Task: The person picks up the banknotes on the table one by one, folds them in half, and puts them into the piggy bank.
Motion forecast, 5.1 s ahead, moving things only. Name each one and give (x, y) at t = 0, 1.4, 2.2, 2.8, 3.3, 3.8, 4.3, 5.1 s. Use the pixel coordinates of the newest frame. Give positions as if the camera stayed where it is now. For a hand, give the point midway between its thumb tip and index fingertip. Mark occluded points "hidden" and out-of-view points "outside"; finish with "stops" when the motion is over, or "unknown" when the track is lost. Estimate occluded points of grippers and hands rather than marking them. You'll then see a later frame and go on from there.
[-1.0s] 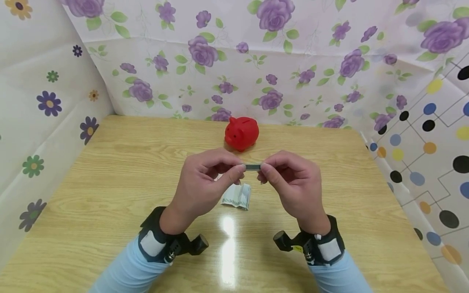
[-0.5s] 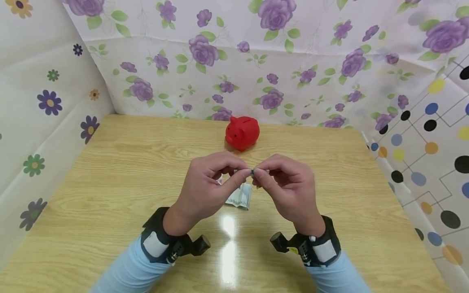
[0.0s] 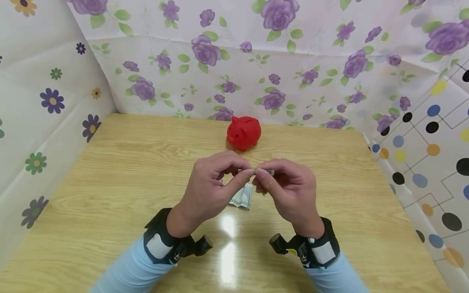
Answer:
dark green folded banknote: (255, 172) (256, 164) (251, 161) (257, 131) (255, 111) (256, 108) (252, 112) (248, 122)
left hand: (250, 173) (246, 166) (242, 156) (236, 135) (242, 126) (242, 130) (245, 133) (246, 134)
right hand: (253, 173) (257, 166) (258, 164) (260, 133) (254, 111) (255, 107) (251, 110) (246, 119)

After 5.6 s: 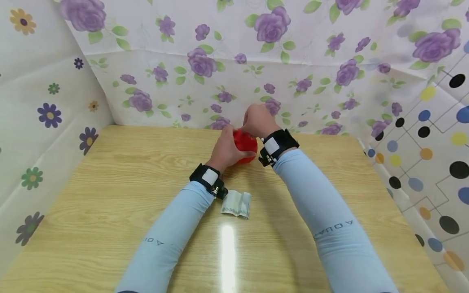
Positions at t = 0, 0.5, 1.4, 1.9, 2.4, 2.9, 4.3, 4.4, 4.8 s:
pale green 50 banknote: (236, 204) (236, 204) (236, 204) (236, 204) (237, 208) (238, 203) (248, 173) (248, 173) (249, 168)
left hand: (242, 142) (242, 141) (231, 143) (233, 185) (235, 204) (233, 200) (216, 172) (215, 172) (218, 167)
right hand: (241, 130) (241, 133) (243, 138) (240, 183) (241, 200) (239, 198) (272, 172) (273, 173) (272, 168)

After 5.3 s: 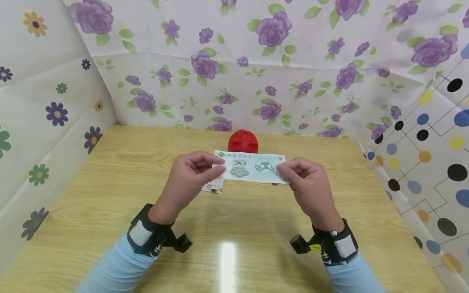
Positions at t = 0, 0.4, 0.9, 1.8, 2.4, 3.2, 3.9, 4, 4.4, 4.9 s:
pale green 50 banknote: (251, 167) (251, 166) (248, 175) (242, 196) (249, 177) (249, 177) (252, 187) (252, 190) (250, 194) (249, 188)
left hand: (221, 164) (220, 161) (223, 164) (231, 173) (235, 175) (234, 177) (234, 178) stops
right hand: (273, 166) (273, 165) (264, 174) (246, 193) (253, 177) (256, 177) (266, 179) (266, 179) (261, 180) (257, 179)

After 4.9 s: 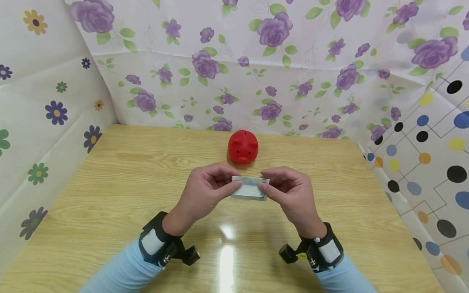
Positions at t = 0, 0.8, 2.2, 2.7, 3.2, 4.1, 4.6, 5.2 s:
pale green 50 banknote: (250, 188) (248, 200) (248, 188) (249, 176) (248, 194) (248, 200) (246, 198) (246, 195)
left hand: (238, 179) (244, 190) (239, 180) (250, 190) (238, 178) (241, 187) (239, 184) (236, 182)
right hand: (258, 179) (248, 190) (257, 178) (246, 180) (251, 184) (250, 186) (253, 183) (257, 180)

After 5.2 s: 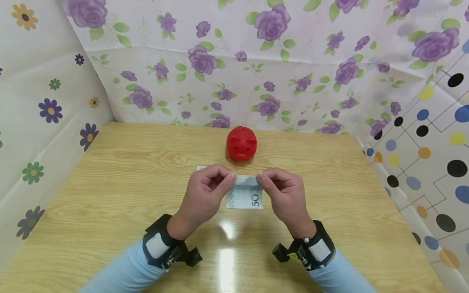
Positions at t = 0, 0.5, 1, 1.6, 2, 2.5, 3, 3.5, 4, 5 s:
pale green 50 banknote: (244, 192) (243, 188) (241, 183) (247, 176) (247, 176) (247, 176) (246, 180) (245, 180) (245, 194) (244, 188)
left hand: (233, 179) (230, 174) (227, 170) (233, 173) (232, 175) (232, 175) (237, 180) (239, 177) (241, 185) (235, 177)
right hand: (255, 178) (254, 175) (249, 178) (253, 174) (254, 174) (254, 175) (251, 175) (249, 176) (245, 183) (253, 178)

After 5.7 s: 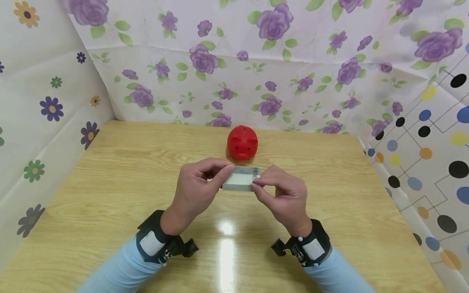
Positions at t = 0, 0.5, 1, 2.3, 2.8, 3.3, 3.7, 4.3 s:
pale green 50 banknote: (240, 178) (249, 170) (247, 170) (247, 182) (248, 186) (248, 183) (248, 180) (246, 177)
left hand: (230, 167) (235, 175) (235, 173) (240, 181) (244, 185) (239, 180) (236, 176) (234, 171)
right hand: (251, 183) (258, 175) (255, 175) (248, 182) (248, 185) (251, 182) (257, 177) (254, 179)

